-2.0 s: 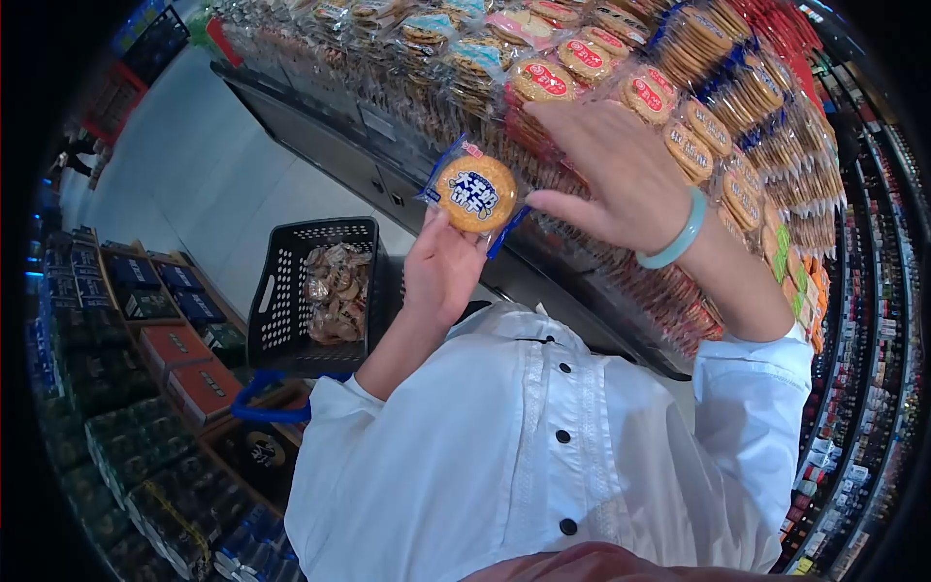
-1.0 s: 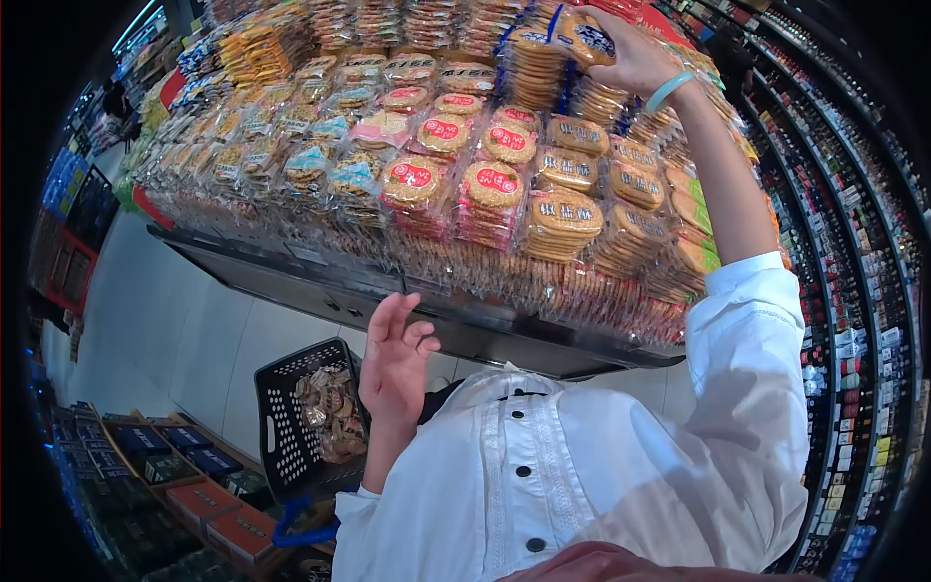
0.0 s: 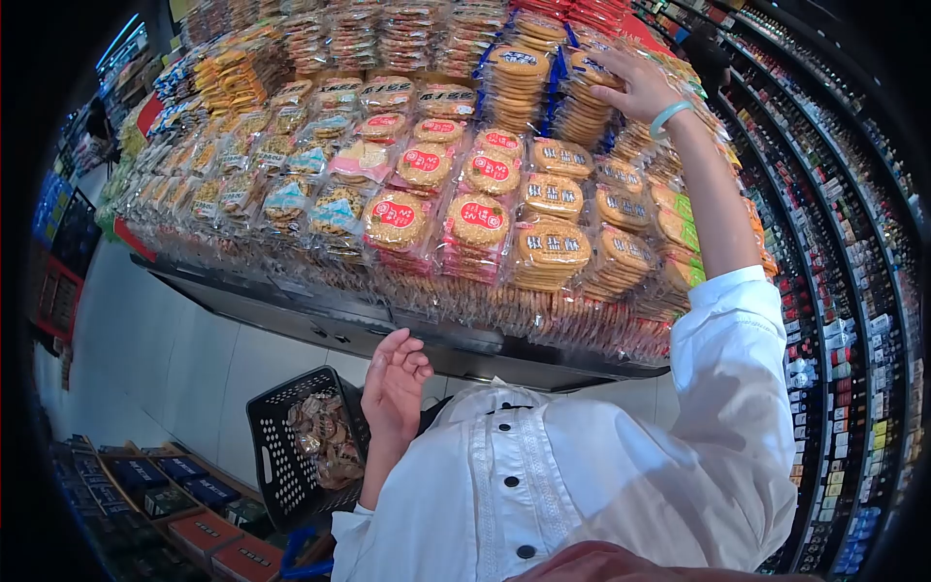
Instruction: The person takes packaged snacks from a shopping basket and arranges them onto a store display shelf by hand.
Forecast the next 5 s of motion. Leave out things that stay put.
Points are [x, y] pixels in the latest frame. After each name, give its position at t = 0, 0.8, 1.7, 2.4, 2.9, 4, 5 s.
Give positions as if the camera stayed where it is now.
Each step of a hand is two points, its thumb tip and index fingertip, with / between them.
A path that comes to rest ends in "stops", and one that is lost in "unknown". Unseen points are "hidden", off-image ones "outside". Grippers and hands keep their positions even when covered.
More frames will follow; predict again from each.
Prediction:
black shopping basket with blue handle: [308, 444] [308, 444] hidden hidden hidden [314, 469] [305, 469]
left hand: [379, 356]/[401, 330] [370, 334]/[382, 305] [516, 75]/[513, 48] [516, 75]/[511, 47] [508, 72]/[491, 37] [315, 534]/[299, 530] [290, 537]/[288, 533]
right hand: [595, 85]/[592, 50] [600, 88]/[599, 53] [605, 97]/[599, 62] [613, 102]/[611, 65] [690, 227]/[701, 169] [505, 441]/[500, 435] [353, 449]/[356, 449]

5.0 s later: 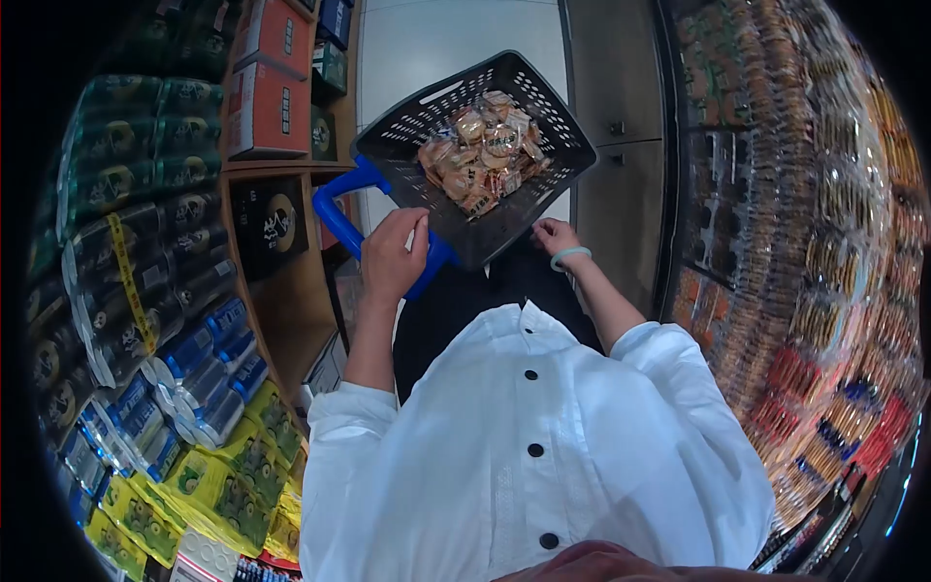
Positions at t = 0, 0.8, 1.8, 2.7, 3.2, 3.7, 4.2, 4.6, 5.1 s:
round biscuit pack with blue label: hidden hidden [456, 169] [461, 159] [578, 268] [807, 431] [871, 436] [866, 431] [874, 440]
black shopping basket with blue handle: [474, 160] [482, 133] stops
left hand: [423, 221]/[425, 214] [407, 225]/[403, 221] [415, 227]/[396, 228] [431, 205]/[424, 189] [564, 253]/[572, 223] [766, 408]/[776, 386] [727, 341]/[728, 338] [715, 340]/[717, 334] [707, 350]/[709, 344]
right hand: [536, 231]/[532, 230] [432, 180]/[439, 175] [461, 163]/[468, 166] [485, 183]/[479, 163] [581, 318]/[632, 277] [771, 440]/[833, 434] [860, 432]/[881, 440] [856, 429]/[875, 433] [864, 436]/[885, 443]

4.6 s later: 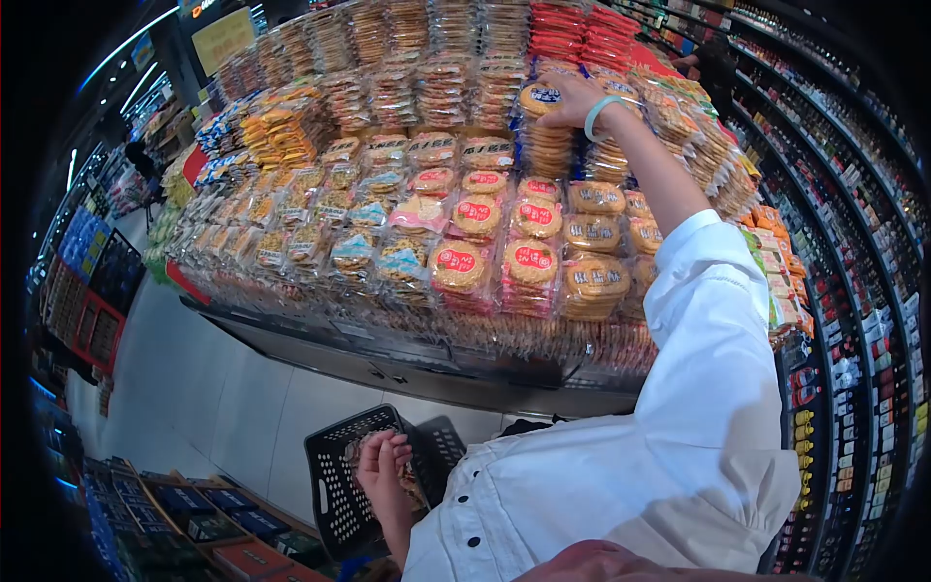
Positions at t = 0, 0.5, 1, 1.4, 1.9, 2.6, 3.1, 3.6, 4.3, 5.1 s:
round biscuit pack with blue label: [543, 99] [531, 88] [391, 339] [402, 390] [483, 429] [487, 163] [535, 94] [543, 97] [550, 99] [550, 99]
left hand: [384, 442]/[389, 433] [390, 449]/[396, 440] [404, 379]/[386, 329] [376, 399]/[386, 367] [450, 411]/[462, 401] [410, 385]/[431, 364] [392, 448]/[405, 436] [407, 450]/[417, 440] [488, 137]/[476, 143] [538, 108]/[525, 114]
right hand: [543, 122]/[544, 77] [530, 115]/[531, 61] [416, 380]/[364, 280] [474, 398]/[402, 339] [527, 440]/[445, 413] [499, 196]/[471, 132] [535, 114]/[528, 78] [545, 116]/[535, 86] [584, 126]/[571, 80] [590, 130]/[572, 94]

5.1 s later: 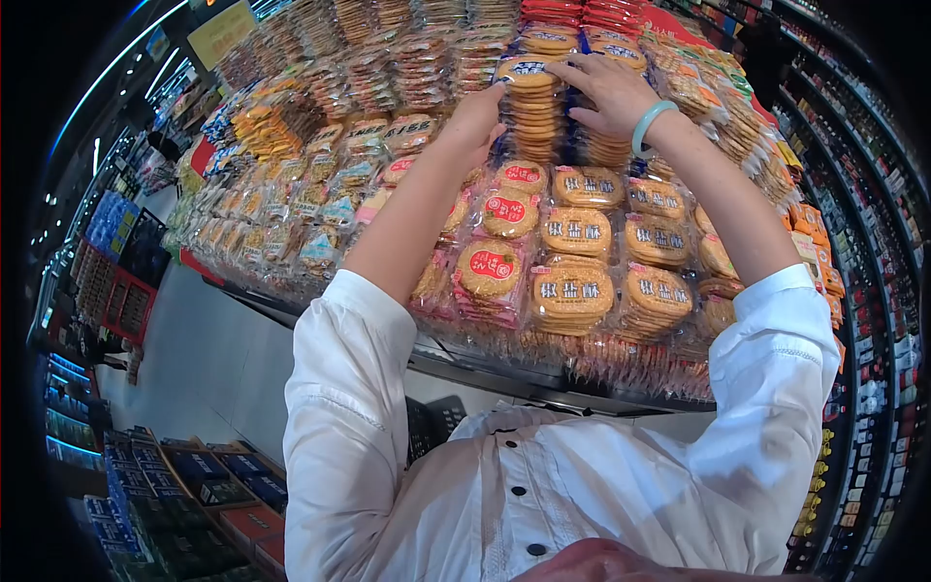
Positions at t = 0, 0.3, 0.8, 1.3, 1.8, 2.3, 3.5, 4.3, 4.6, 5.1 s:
black shopping basket with blue handle: [339, 500] [339, 500] [339, 500] [339, 500] [339, 500] [329, 509] [323, 499] [318, 488] [321, 481] [315, 463]
left hand: [507, 82]/[501, 90] [506, 85]/[499, 91] [422, 102]/[418, 99] [246, 343]/[263, 312] [262, 503]/[250, 489] [316, 558]/[298, 566] [303, 545]/[304, 549] [274, 530]/[275, 531] [272, 528]/[274, 526] [266, 529]/[267, 529]
right hand: [579, 105]/[551, 63] [577, 104]/[549, 63] [586, 111]/[559, 56] [591, 204]/[564, 122] [444, 464]/[430, 433] [429, 480]/[421, 465] [469, 472]/[467, 460] [485, 468]/[486, 459] [468, 463]/[468, 455] [381, 406]/[393, 395]

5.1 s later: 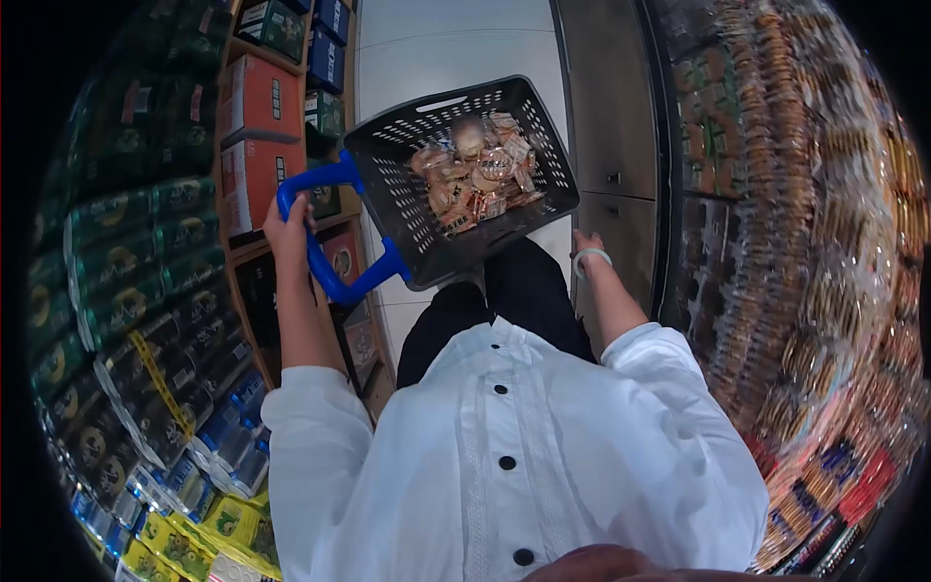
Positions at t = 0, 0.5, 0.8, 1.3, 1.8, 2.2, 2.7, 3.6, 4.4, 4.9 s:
black shopping basket with blue handle: [463, 182] [458, 172] [462, 148] [458, 111] [457, 98] [467, 94] [454, 91] stops
bunch of clear seed cracker packs with black lettering: hidden hidden hidden hidden hidden hidden [495, 69] [500, 79] [461, 114] [462, 111]
left hand: [303, 195]/[303, 192] [303, 182]/[303, 184] [312, 175]/[312, 176] [313, 130]/[313, 131] [310, 97]/[315, 98] [319, 73]/[323, 74] [331, 33]/[315, 23] [489, 132]/[493, 131] [457, 125]/[456, 127] [460, 125]/[459, 128]
right hand: [574, 231]/[587, 235] [559, 189]/[580, 195] [569, 152]/[587, 145] [564, 105]/[579, 97] [553, 102]/[569, 107] [560, 115]/[573, 122] [540, 84]/[550, 91] [499, 107]/[504, 97] [475, 123]/[474, 129] [466, 121]/[460, 97]

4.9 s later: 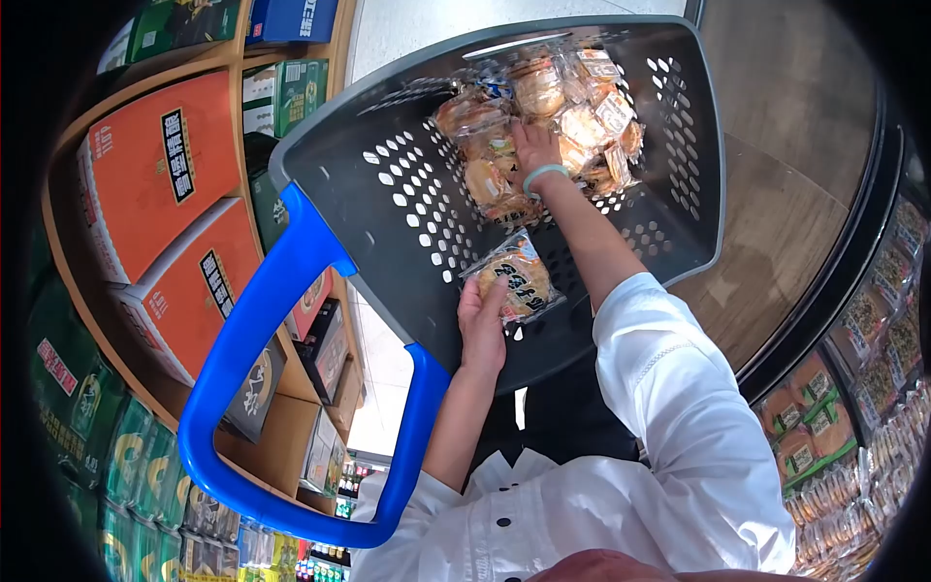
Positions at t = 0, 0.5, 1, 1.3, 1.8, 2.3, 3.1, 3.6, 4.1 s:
bunch of clear seed cracker packs with black lettering: [514, 281] [519, 280] [526, 287] [531, 296] [538, 310] [522, 315] [534, 406] outside outside
clear seed cracker pack with black lettering: hidden hidden hidden [505, 217] [505, 217] [496, 201] [626, 341] outside outside
left hand: [501, 278]/[497, 264] [512, 279]/[509, 264] [527, 287]/[519, 265] [527, 296]/[518, 261] [538, 318]/[532, 272] [526, 335]/[522, 262] [497, 388]/[527, 347] outside/[536, 553] outside
right hand: [511, 171]/[515, 124] [513, 181]/[513, 155] [554, 211]/[561, 172] [563, 288]/[555, 257] [532, 205]/[533, 198] [502, 218]/[506, 182] [631, 312]/[641, 281] [641, 575]/[656, 540] outside

